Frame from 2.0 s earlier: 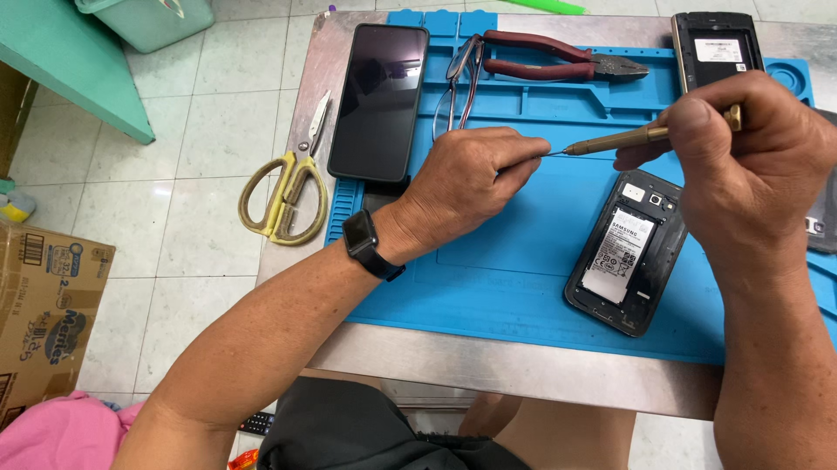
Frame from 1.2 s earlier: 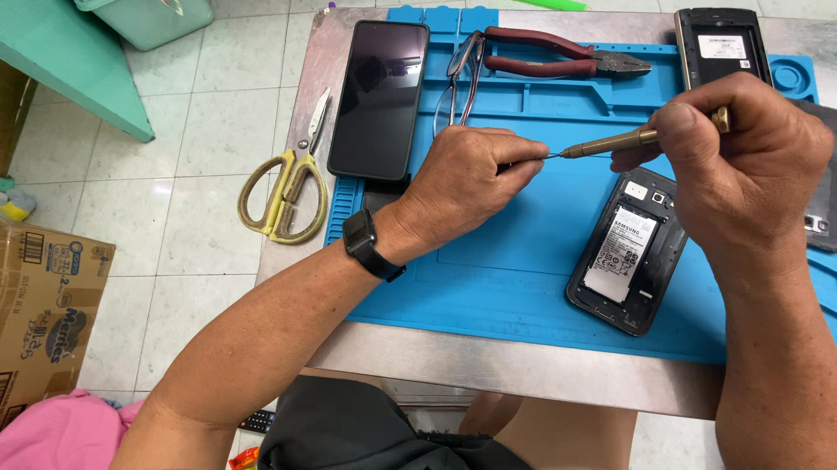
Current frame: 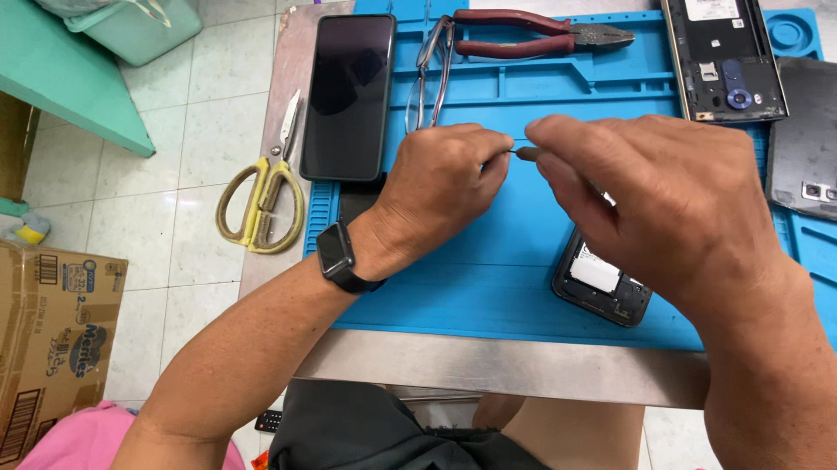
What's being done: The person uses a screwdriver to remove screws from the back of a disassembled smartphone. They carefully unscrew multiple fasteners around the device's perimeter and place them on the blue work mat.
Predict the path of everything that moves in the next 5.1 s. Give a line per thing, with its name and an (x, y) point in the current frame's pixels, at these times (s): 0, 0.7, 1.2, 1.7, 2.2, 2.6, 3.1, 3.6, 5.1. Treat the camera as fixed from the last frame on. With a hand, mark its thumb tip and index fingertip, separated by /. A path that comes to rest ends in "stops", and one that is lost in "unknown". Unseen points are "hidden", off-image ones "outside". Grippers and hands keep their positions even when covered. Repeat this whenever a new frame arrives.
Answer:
gold precision screwdriver: (539, 154) (598, 146) (602, 140) (743, 103) (705, 110) (687, 104) (684, 106) (680, 102) (689, 104)
left hand: (500, 147)/(511, 145) (519, 153)/(522, 156) (524, 163)/(518, 141) (547, 229)/(534, 228) (549, 258)/(577, 232) (548, 258)/(566, 247) (548, 259)/(564, 244) (547, 262)/(567, 244) (541, 259)/(575, 247)
right hand: (552, 146)/(543, 137) (555, 135)/(594, 92) (568, 127)/(603, 83) (694, 91)/(742, 22) (669, 100)/(691, 53) (659, 101)/(671, 50) (654, 107)/(665, 54) (649, 106)/(661, 63) (668, 80)/(730, 91)

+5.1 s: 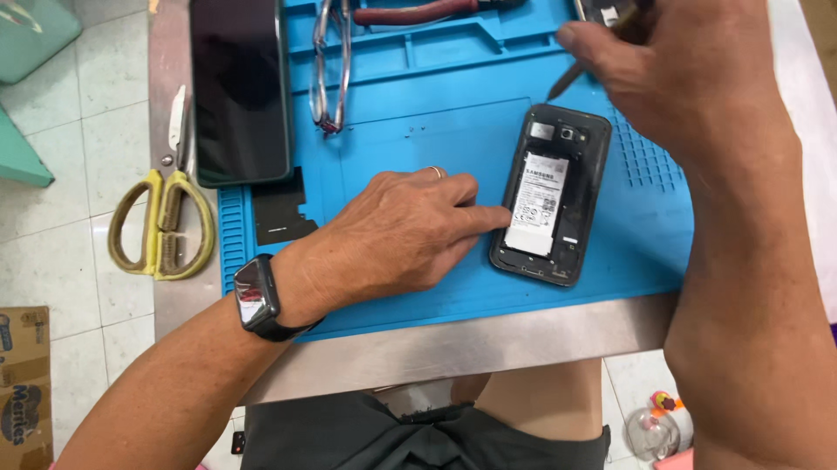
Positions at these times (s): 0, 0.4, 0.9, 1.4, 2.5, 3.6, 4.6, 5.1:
gold precision screwdriver: (595, 52) (589, 49) (577, 47) (518, 50) (592, 32) (643, 162) (667, 254) (688, 267)
left hand: (475, 236)/(506, 218) (470, 235)/(508, 215) (471, 231)/(507, 219) (473, 242)/(486, 243) (444, 188)/(407, 209) (461, 197)/(432, 209) (453, 196)/(447, 201) (456, 197)/(452, 201)
right hand: (572, 30)/(631, 34) (580, 59)/(573, 33) (557, 42)/outside (514, 32)/outside outside/(585, 14) (664, 143)/(683, 114) (687, 239)/(709, 209) (710, 252)/(729, 225)

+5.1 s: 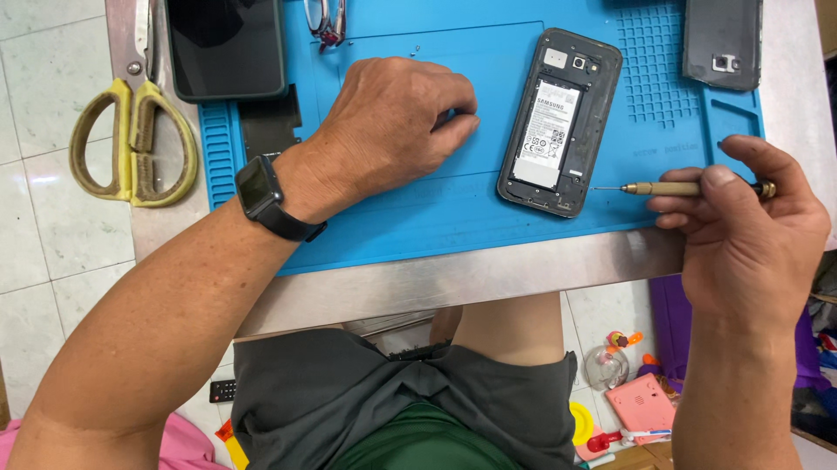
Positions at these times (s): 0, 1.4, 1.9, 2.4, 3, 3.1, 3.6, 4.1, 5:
gold precision screwdriver: (683, 189) (669, 198) (666, 200) (668, 203) (670, 204) (669, 204) (669, 202) (668, 203) (692, 205)
left hand: (465, 115)/(460, 120) (464, 116)/(460, 121) (464, 118)/(460, 121) (514, 144)/(511, 151) (518, 224)/(559, 165) (518, 224)/(560, 168) (517, 233)/(568, 179) (525, 251)/(572, 202) (531, 247)/(575, 203)
right hand: (707, 172)/(725, 147) (687, 175)/(696, 158) (683, 177)/(692, 160) (685, 181)/(695, 161) (686, 178)/(699, 163) (687, 179)/(698, 162) (687, 172)/(695, 160) (686, 172)/(691, 160) (725, 179)/(738, 160)

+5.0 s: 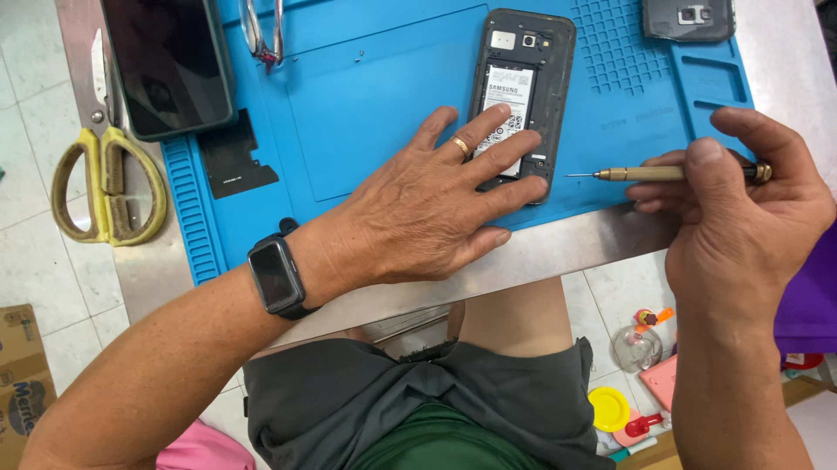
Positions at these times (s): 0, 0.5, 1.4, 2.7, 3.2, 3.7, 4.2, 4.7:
gold precision screwdriver: (668, 174) (679, 172) (656, 187) (653, 191) (645, 190) (638, 189) (624, 199) (624, 200)
left hand: (502, 239)/(538, 189) (503, 235)/(539, 189) (500, 224)/(541, 192) (498, 202)/(531, 176) (499, 196)/(528, 166) (501, 197)/(529, 171) (503, 210)/(534, 180) (507, 207)/(538, 184)
right hand: (698, 142)/(712, 119) (716, 138)/(729, 117) (684, 158)/(705, 129) (677, 156)/(710, 130) (671, 155)/(701, 130) (658, 155)/(688, 132) (644, 165)/(675, 151) (647, 168)/(674, 150)

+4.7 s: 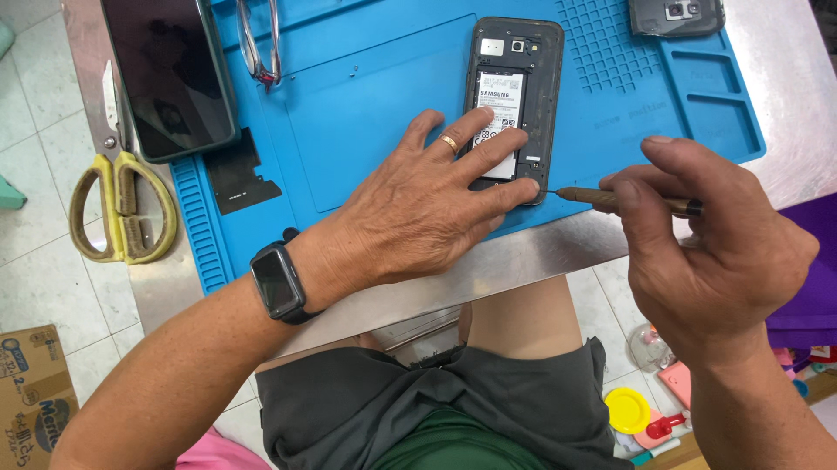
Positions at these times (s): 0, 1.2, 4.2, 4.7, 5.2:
gold precision screwdriver: (615, 200) (588, 141) outside (395, 5) outside
left hand: (501, 212)/(529, 188) (484, 195)/(507, 170) unknown
right hand: (635, 167)/(659, 149) (546, 135)/(547, 88) outside outside outside

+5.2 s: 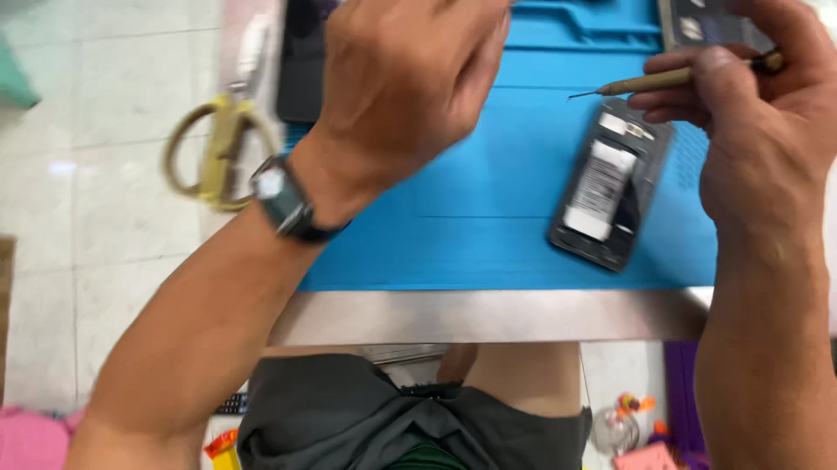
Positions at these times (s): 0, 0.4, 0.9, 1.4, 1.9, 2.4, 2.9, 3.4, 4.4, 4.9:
gold precision screwdriver: (672, 78) (771, 202) (769, 214) (757, 213) (756, 215) (740, 224) (739, 226) (746, 225) (726, 220) (725, 221)
left hand: (516, 27)/(529, 17) (588, 196)/(599, 187) (579, 205)/(598, 190) (574, 213)/(596, 189) (575, 212)/(598, 189) (592, 207)/(616, 185) (619, 212)/(661, 175) (619, 211)/(660, 164) (621, 212)/(659, 178) (621, 211)/(660, 180)
right hand: (707, 56)/(723, 5) (821, 195)/outside (817, 210)/outside (803, 207)/outside (790, 213)/(830, 179) (772, 232)/(798, 206) (765, 236)/(793, 210) (771, 232)/(793, 207) (759, 236)/(764, 213) (759, 239)/(758, 218)

